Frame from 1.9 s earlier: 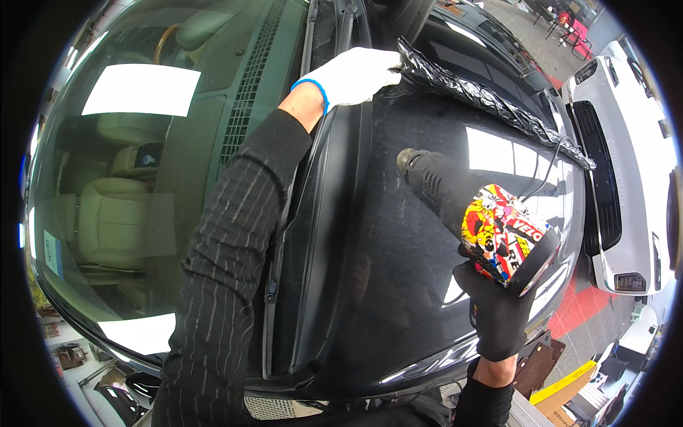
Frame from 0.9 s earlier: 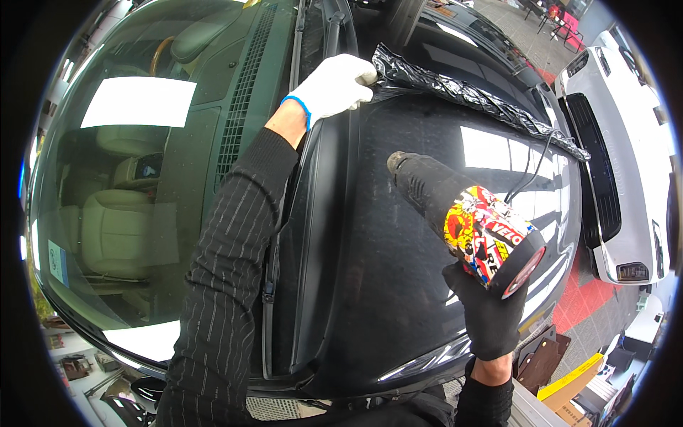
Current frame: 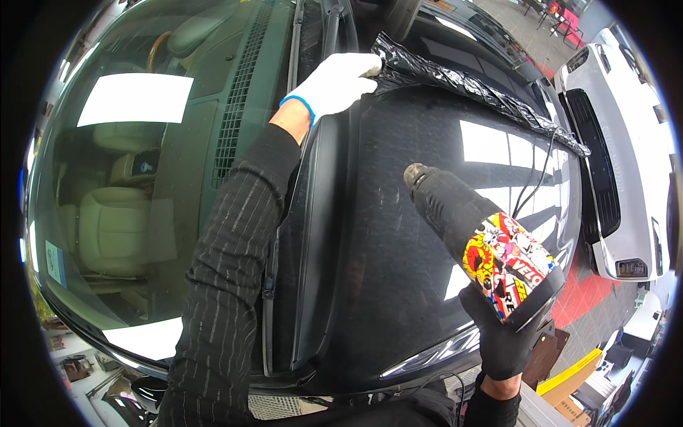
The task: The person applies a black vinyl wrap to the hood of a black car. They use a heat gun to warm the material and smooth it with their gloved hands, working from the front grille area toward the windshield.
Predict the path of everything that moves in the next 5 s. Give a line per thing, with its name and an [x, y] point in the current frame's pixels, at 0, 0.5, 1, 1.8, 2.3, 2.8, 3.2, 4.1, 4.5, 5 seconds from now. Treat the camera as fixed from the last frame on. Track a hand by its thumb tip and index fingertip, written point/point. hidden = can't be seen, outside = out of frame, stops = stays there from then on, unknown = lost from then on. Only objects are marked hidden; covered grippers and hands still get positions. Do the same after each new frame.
heat gun with colorful stickers: [488, 243] [486, 249] [483, 253] [468, 245] [464, 243] [462, 242] [460, 242] [468, 239] [476, 242] [467, 246]
left hand: [374, 86]/[377, 75] [378, 86]/[373, 83] [376, 103]/[372, 92] [370, 86]/[375, 80] [374, 91]/[374, 85] [377, 93]/[371, 85] [375, 87]/[376, 79] [370, 95]/[380, 93] [351, 105]/[352, 102] [352, 111]/[346, 113]
right hand: [464, 301]/[497, 262] [459, 309]/[492, 276] [457, 311]/[493, 277] [446, 303]/[483, 269] [441, 304]/[483, 268] [435, 301]/[477, 263] [435, 298]/[470, 264] [446, 294]/[478, 264] [452, 298]/[485, 265] [444, 304]/[480, 269]

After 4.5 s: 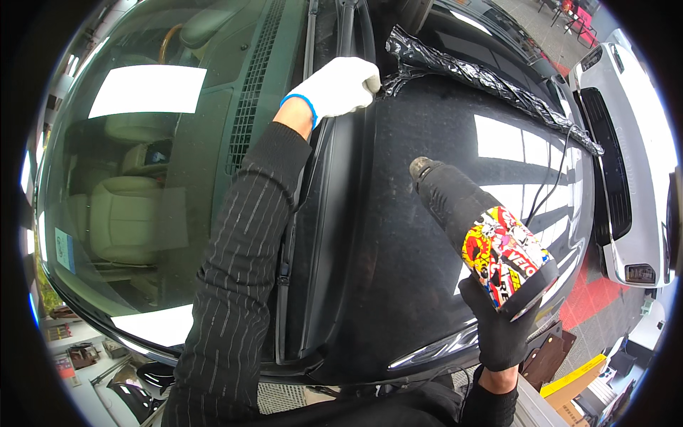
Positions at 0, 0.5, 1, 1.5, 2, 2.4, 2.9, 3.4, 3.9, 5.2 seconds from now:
heat gun with colorful stickers: [489, 236] [480, 239] [485, 239] [480, 239] [485, 239] [479, 239] [482, 241] [481, 242] [488, 244] [526, 206]
rolled-up black vinyl film: [497, 85] [499, 86] [502, 88] [501, 87] [503, 88] [502, 87] [503, 88] [499, 87] [497, 88] [480, 87]
left hand: [366, 96]/[367, 92] [367, 102]/[361, 103] [364, 109]/[365, 111] [370, 107]/[364, 110] [367, 106]/[356, 109] [371, 87]/[363, 93] [378, 90]/[373, 89] [381, 88]/[375, 91] [378, 90]/[360, 86] [319, 84]/[313, 88]
right hand: [463, 291]/[497, 259] [455, 297]/[492, 263] [463, 290]/[494, 263] [459, 290]/[492, 260] [459, 294]/[492, 263] [457, 290]/[486, 258] [456, 294]/[489, 260] [457, 293]/[492, 262] [460, 298]/[492, 266] [527, 246]/[527, 218]

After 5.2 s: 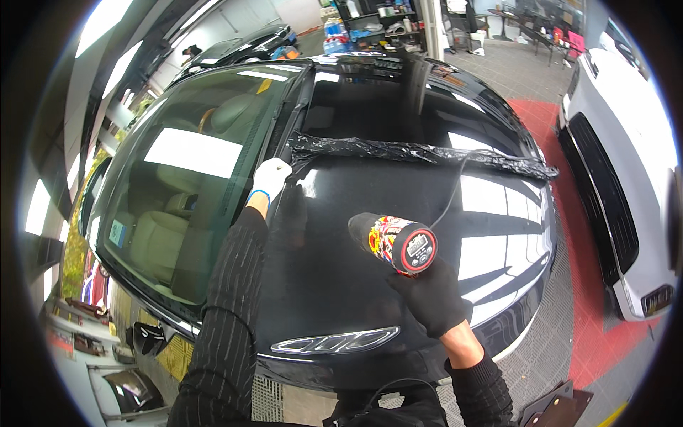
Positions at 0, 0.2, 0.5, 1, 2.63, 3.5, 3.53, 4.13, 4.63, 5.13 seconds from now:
heat gun with colorful stickers: [392, 240] [397, 240] [395, 242] [390, 234] [372, 246] [374, 248] [373, 249] [392, 255] [433, 278] [443, 269]
rolled-up black vinyl film: [422, 154] [423, 156] [432, 159] [429, 151] [429, 145] [431, 141] [431, 141] [428, 140] [432, 138] [437, 142]
left hand: [290, 169]/[287, 171] [288, 165]/[282, 153] [310, 162]/[318, 138] [323, 157]/[318, 147] [334, 168]/[310, 166] [337, 174]/[308, 175] [336, 173]/[307, 176] [332, 170]/[313, 170] [325, 156]/[318, 152] [334, 154]/[339, 142]
right hand: [394, 274]/[400, 252] [401, 276]/[407, 253] [397, 273]/[405, 254] [392, 269]/[398, 252] [369, 276]/[381, 250] [375, 274]/[385, 253] [375, 274]/[385, 253] [388, 282]/[401, 251] [423, 305]/[437, 280] [432, 306]/[449, 281]

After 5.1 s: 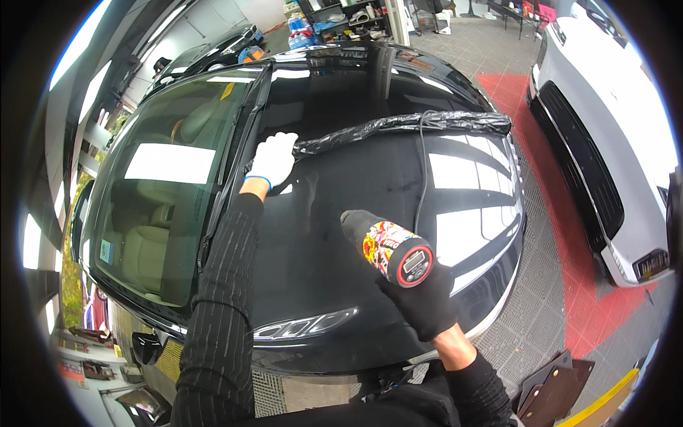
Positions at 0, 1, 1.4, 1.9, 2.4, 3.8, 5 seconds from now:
heat gun with colorful stickers: [387, 246] [346, 220] [340, 218] [330, 226] [330, 227] [336, 234] [361, 235]
left hand: [288, 150]/[292, 137] [307, 160]/[304, 140] [310, 160]/[313, 141] [304, 168]/[314, 143] [305, 170]/[325, 142] [305, 169]/[298, 164] [306, 161]/[306, 141]
right hand: [378, 282]/[396, 257] [353, 244]/[358, 221] [345, 240]/[353, 227] [338, 244]/[342, 235] [346, 247]/[352, 235] [353, 259]/[359, 237] [377, 256]/[383, 243]

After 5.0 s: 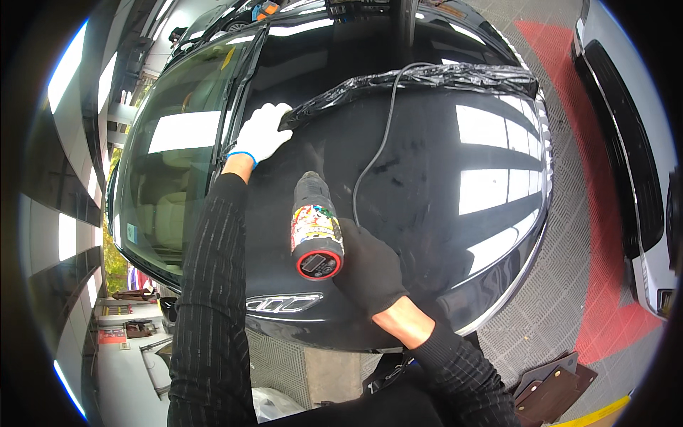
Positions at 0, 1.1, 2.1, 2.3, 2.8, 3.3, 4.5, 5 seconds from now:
heat gun with colorful stickers: [315, 226] [313, 214] [306, 228] [305, 227] [307, 225] [318, 228] [301, 230] [299, 229]
left hand: [286, 133]/[286, 112] [308, 128]/[305, 121] [304, 135]/[304, 125] [302, 135]/[301, 126] [300, 138]/[302, 128] [298, 138]/[294, 133] [273, 138]/[269, 119] [288, 148]/[288, 131]
right hand: [332, 248]/[339, 235] [326, 237]/[334, 227] [320, 256]/[333, 236] [322, 255]/[334, 237] [325, 256]/[334, 229] [332, 259]/[346, 234] [320, 256]/[326, 236] [314, 253]/[323, 235]

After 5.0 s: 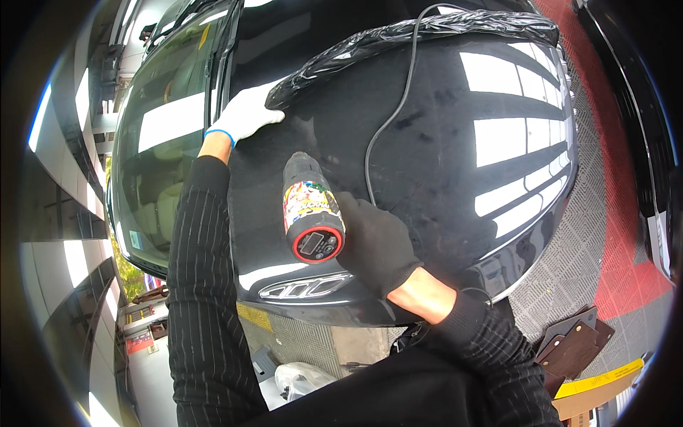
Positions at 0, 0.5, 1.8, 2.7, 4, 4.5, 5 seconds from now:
heat gun with colorful stickers: [311, 206] [305, 211] [346, 259] [444, 243] [412, 197] [394, 192] [379, 193]
left hand: [283, 114]/[280, 96] [283, 113]/[282, 100] [271, 115]/[277, 91] [303, 80]/[309, 54] [322, 87]/[316, 66] [317, 88]/[319, 56] [320, 89]/[328, 60]
right hand: [332, 230]/[339, 208] [329, 237]/[333, 212] [357, 287]/[367, 252] [441, 282]/[459, 238] [425, 227]/[427, 200] [412, 219]/[414, 198] [401, 226]/[407, 200]

